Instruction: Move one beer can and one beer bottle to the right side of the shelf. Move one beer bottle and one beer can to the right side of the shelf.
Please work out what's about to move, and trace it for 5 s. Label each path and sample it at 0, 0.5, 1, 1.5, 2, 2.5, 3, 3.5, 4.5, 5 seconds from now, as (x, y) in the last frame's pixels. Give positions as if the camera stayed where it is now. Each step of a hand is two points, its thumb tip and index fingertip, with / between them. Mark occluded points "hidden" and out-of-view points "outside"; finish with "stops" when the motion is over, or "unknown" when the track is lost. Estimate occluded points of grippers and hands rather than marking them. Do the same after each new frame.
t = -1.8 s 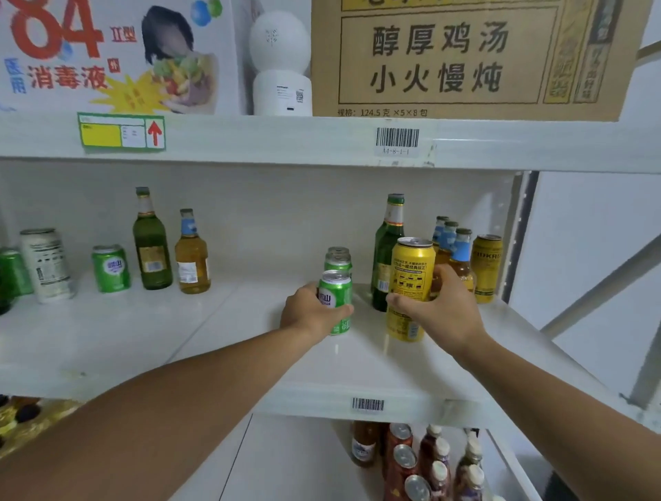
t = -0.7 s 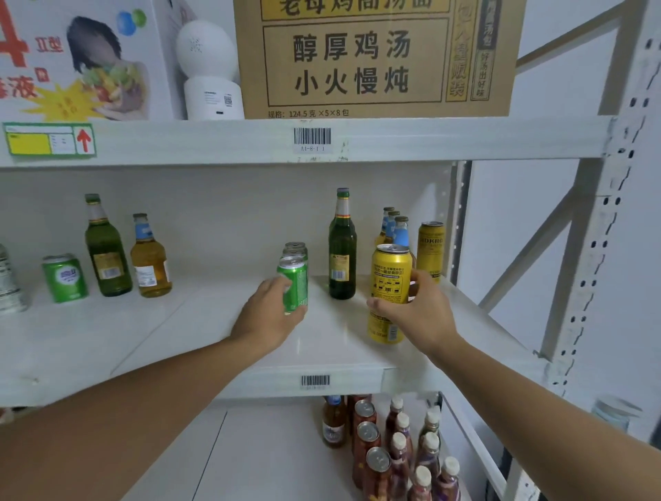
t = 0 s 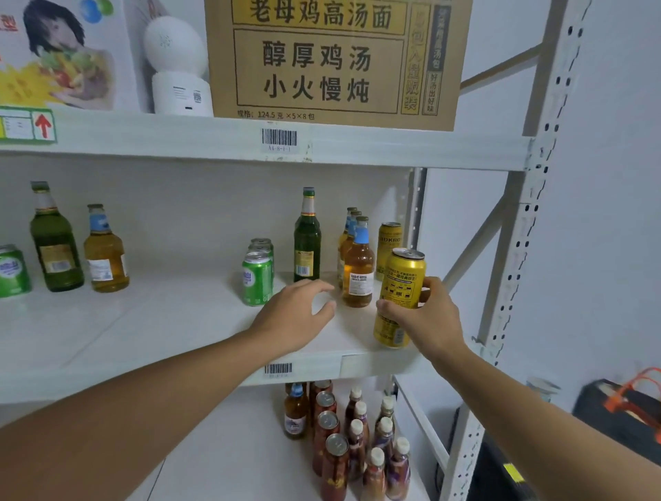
tall yellow beer can: (399, 297) (410, 289) (402, 270) (395, 259) (390, 259) stops
left hand: (331, 299)/(332, 284) (335, 290)/(338, 282) (324, 278)/(328, 274) (323, 283)/(327, 280) (315, 290)/(317, 283) (262, 317)/(264, 303) (67, 383)/(72, 364) outside outside outside
right hand: (380, 301)/(410, 282) (391, 290)/(421, 277) (386, 272)/(410, 261) (380, 264)/(403, 252) (385, 276)/(397, 267) (300, 324)/(303, 304) (171, 357)/(176, 327) outside outside outside

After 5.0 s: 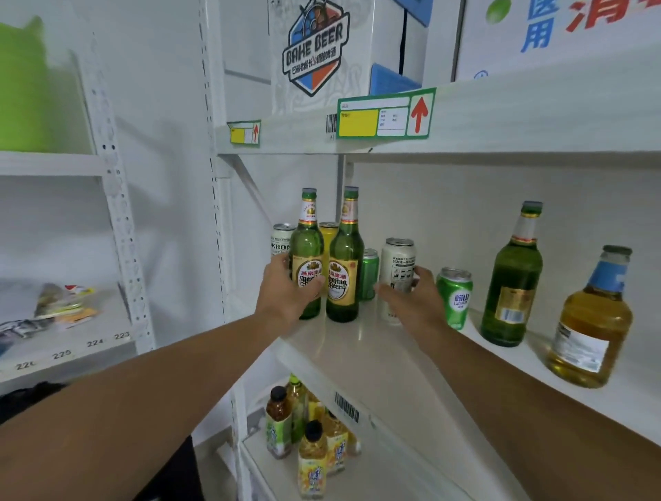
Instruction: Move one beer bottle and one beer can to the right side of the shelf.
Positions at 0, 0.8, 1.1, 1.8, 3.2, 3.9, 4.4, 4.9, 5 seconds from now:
green glass beer bottle: (307, 260) (309, 270) (302, 286) (481, 466) hidden hidden hidden hidden hidden
tall white beer can: (397, 279) (401, 291) (418, 308) outside hidden hidden hidden hidden hidden
left hand: (321, 280)/(301, 259) (327, 289)/(307, 277) (322, 309)/(301, 293) outside/(477, 476) unknown
right hand: (377, 286)/(410, 267) (383, 303)/(405, 290) (395, 320)/(423, 298) outside unknown

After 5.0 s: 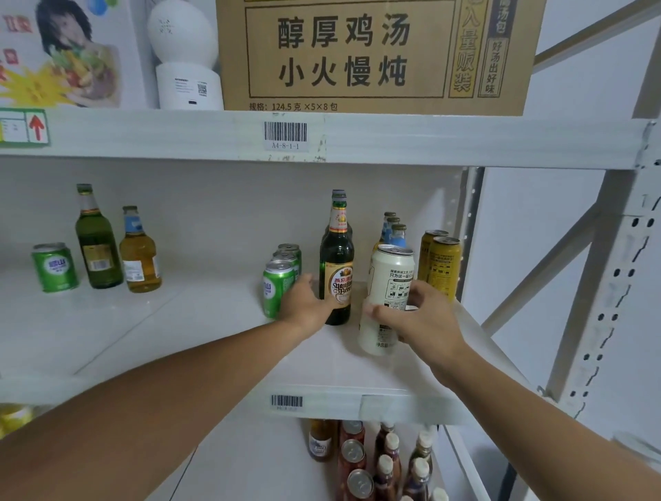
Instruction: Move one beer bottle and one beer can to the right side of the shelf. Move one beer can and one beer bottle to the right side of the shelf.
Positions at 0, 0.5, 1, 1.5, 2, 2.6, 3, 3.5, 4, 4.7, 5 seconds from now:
tall white beer can: (386, 300) (317, 304) (197, 298) (208, 286) (242, 259) stops
left hand: (339, 296)/(318, 278) (236, 319)/(240, 303) (93, 341)/(112, 325) (95, 316)/(113, 303) (145, 290)/(158, 280) (152, 287)/(165, 277) (95, 304)/(111, 291) outside/(7, 322) outside/(13, 327) (29, 295)/(37, 285) (55, 274)/(35, 264)
right hand: (370, 310)/(390, 286) (296, 321)/(318, 297) (157, 319)/(198, 296) (175, 295)/(208, 284) (219, 268)/(245, 261) (214, 261)/(248, 255) (173, 301)/(196, 283) (89, 329)/(116, 304) (87, 330)/(113, 305) (101, 284)/(121, 272) (113, 262)/(163, 244)

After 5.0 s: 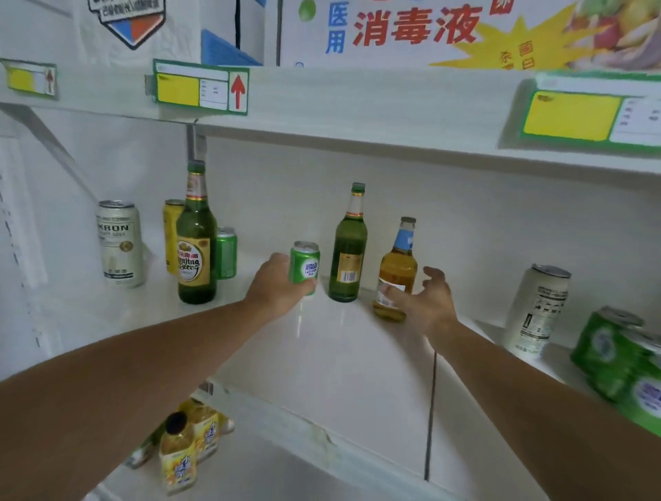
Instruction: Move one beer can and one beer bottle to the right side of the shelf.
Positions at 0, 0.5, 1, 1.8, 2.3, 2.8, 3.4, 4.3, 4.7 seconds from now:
short green beer can: (304, 268) (305, 269) (306, 278) (397, 382) outside outside outside outside outside
amber beer bottle with blue neck label: (397, 275) (395, 274) (398, 279) (540, 371) outside outside outside outside outside
left hand: (314, 283)/(289, 264) (323, 272)/(308, 262) (327, 279)/(314, 271) (422, 371)/(398, 344) (611, 496)/(494, 400) outside outside outside outside
right hand: (380, 285)/(423, 269) (373, 278)/(402, 266) (375, 282)/(405, 268) (507, 385)/(535, 344) outside outside outside outside outside

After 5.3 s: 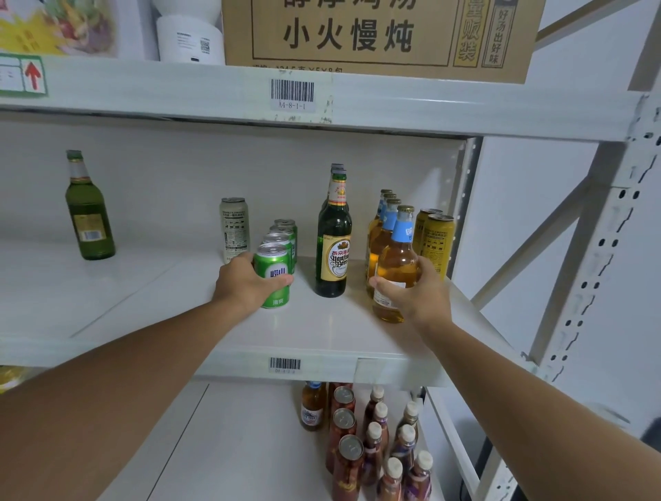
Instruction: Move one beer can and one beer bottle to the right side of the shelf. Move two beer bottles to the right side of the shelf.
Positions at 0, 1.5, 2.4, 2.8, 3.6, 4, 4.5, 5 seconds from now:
green glass beer bottle: (89, 211) (89, 211) (89, 211) (89, 211) (87, 214) (69, 222) (80, 230) (139, 268)
left hand: (292, 279)/(271, 268) outside outside outside outside outside outside (6, 279)/outside
right hand: (371, 278)/(404, 255) outside (39, 244)/(57, 241) (59, 220)/(117, 208) (56, 222)/(92, 212) (30, 231)/(68, 221) (26, 237)/(80, 227) (76, 288)/(136, 263)

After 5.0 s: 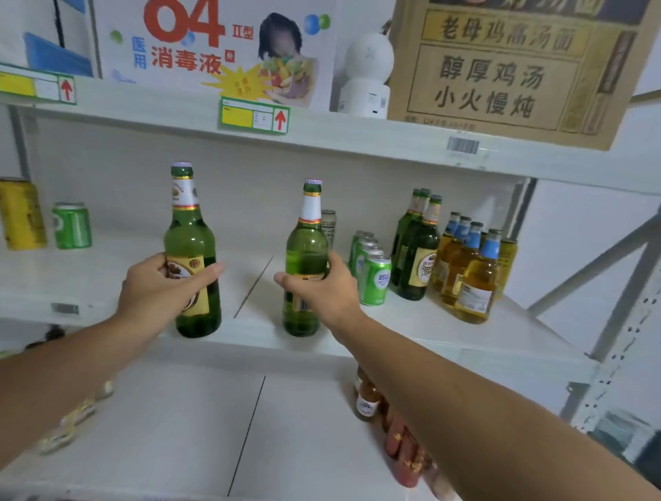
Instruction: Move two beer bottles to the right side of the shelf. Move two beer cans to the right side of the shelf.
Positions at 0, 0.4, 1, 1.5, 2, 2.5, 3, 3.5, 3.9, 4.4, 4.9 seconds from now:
green glass beer bottle: (191, 259) (305, 261) (375, 255) (388, 265) (412, 275) (438, 272) (437, 272) (433, 269) (433, 269) hidden hidden
green glass beer bottle: (306, 265) (414, 271) (431, 269) (423, 261) (420, 259) (420, 259) (420, 259) (420, 259) (420, 259) hidden hidden
left hand: (220, 267)/(201, 268) (333, 272)/(315, 268) (400, 270)/(380, 258) (415, 278)/(393, 264) (437, 289)/(414, 278) (461, 285)/(434, 279) (462, 292)/(427, 284) (355, 297)/(343, 278) (170, 299)/(166, 277) outside outside
right hand: (277, 277)/(303, 261) (391, 278)/(412, 264) (415, 272)/(435, 266) (406, 269)/(424, 261) (432, 287)/(438, 282) (474, 314)/(480, 309) (464, 318)/(469, 315) (416, 320)/(423, 324) (262, 313)/(268, 295) (61, 322)/(79, 300) (60, 265)/(72, 252)

